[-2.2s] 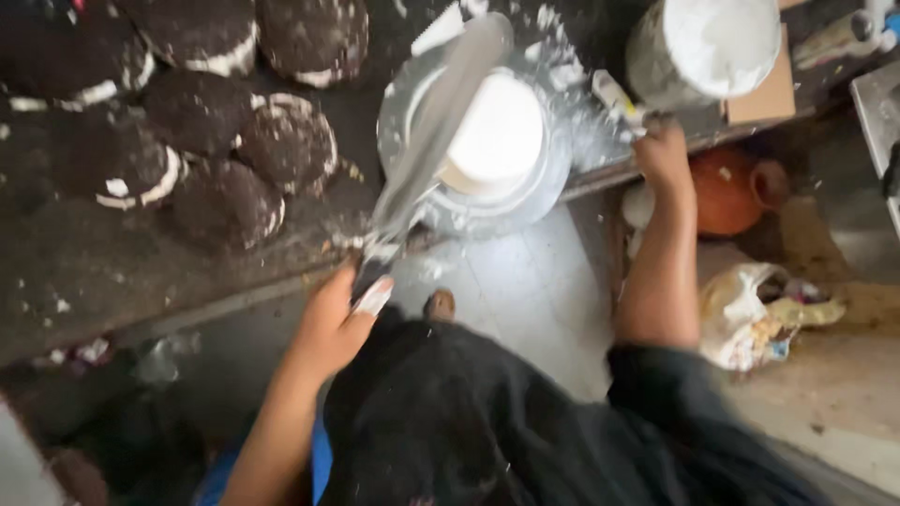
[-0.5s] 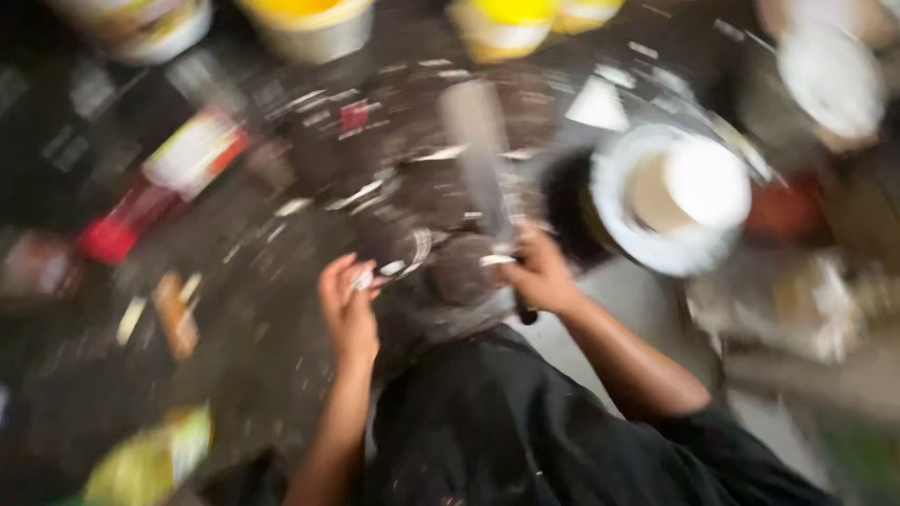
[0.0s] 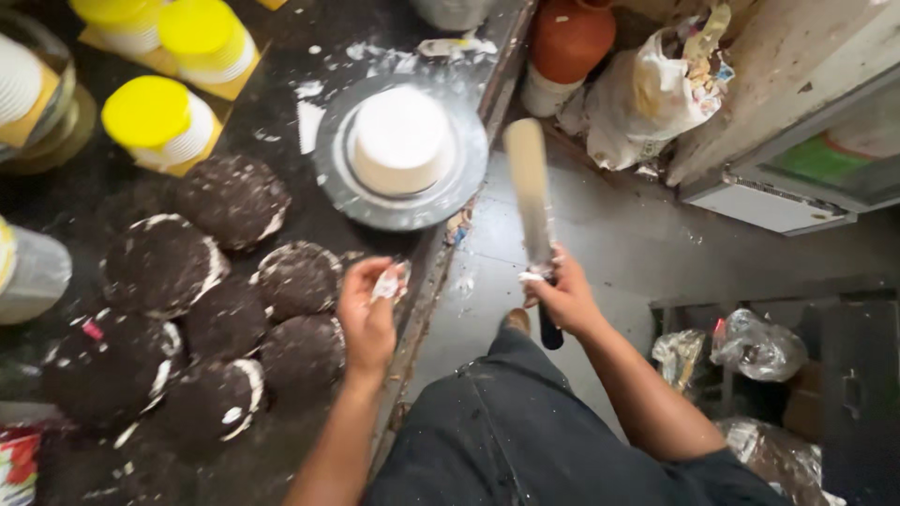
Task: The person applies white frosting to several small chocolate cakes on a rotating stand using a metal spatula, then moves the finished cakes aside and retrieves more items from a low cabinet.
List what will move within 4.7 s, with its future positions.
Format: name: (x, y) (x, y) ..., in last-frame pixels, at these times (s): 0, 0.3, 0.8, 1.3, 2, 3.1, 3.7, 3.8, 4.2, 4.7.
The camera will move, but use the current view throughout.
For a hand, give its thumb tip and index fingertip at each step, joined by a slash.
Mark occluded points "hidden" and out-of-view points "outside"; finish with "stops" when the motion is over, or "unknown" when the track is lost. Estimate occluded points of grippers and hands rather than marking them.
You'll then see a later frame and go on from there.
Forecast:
long metal spatula with black handle: (534, 225) (615, 187) (640, 129) (630, 89) (519, 70) (352, 237) (362, 258) (332, 256) (236, 281) (198, 473)
round white plastic lid: hidden hidden outside outside (485, 239) outside outside outside outside outside
left hand: (386, 276)/(383, 263) (515, 172)/(510, 157) outside outside (462, 294)/(441, 276) (3, 143)/(2, 145) outside outside (135, 400)/(82, 386) outside
right hand: (524, 279)/(527, 243) (592, 235)/(600, 208) (622, 177)/(623, 157) (617, 144)/(620, 116) (553, 180)/(517, 144) (341, 295)/(339, 260) (345, 307)/(348, 272) (331, 320)/(333, 285) (268, 340)/(250, 313) (256, 505)/(229, 491)

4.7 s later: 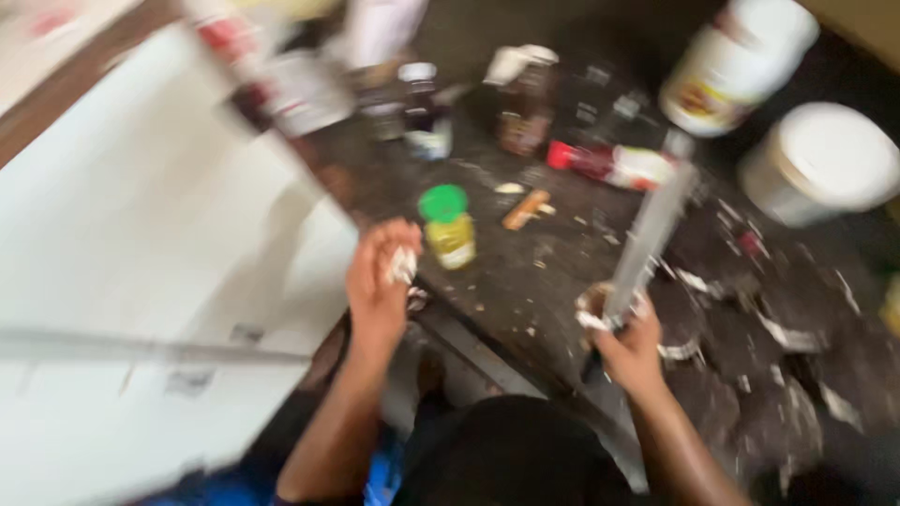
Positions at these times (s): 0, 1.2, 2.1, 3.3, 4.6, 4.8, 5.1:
long metal spatula with black handle: (643, 260) (877, 491) (319, 289) (526, 418) (482, 411) stops
round white plastic lid: (840, 152) outside outside (373, 276) (380, 299) stops
white plastic tub of yellow glaze: (802, 180) (888, 122) outside (378, 279) (387, 304) stops
white wooden cabinet door: (176, 218) (176, 218) (334, 269) (547, 282) (459, 258) (452, 242) (434, 232)
white wooden cabinet door: (127, 429) (127, 429) (127, 429) (127, 429) (158, 505) outside (115, 468)
left hand: (415, 254)/(413, 229) (842, 121)/(823, 119) outside (365, 311)/(361, 308) (321, 486)/(332, 470) (315, 496)/(329, 483) (247, 381)/(253, 378)
right hand: (595, 319)/(608, 288) (830, 488)/(852, 479) (297, 338)/(306, 317) (528, 405)/(528, 403) (457, 384)/(458, 374) (455, 382)/(456, 374) (444, 378)/(450, 369)

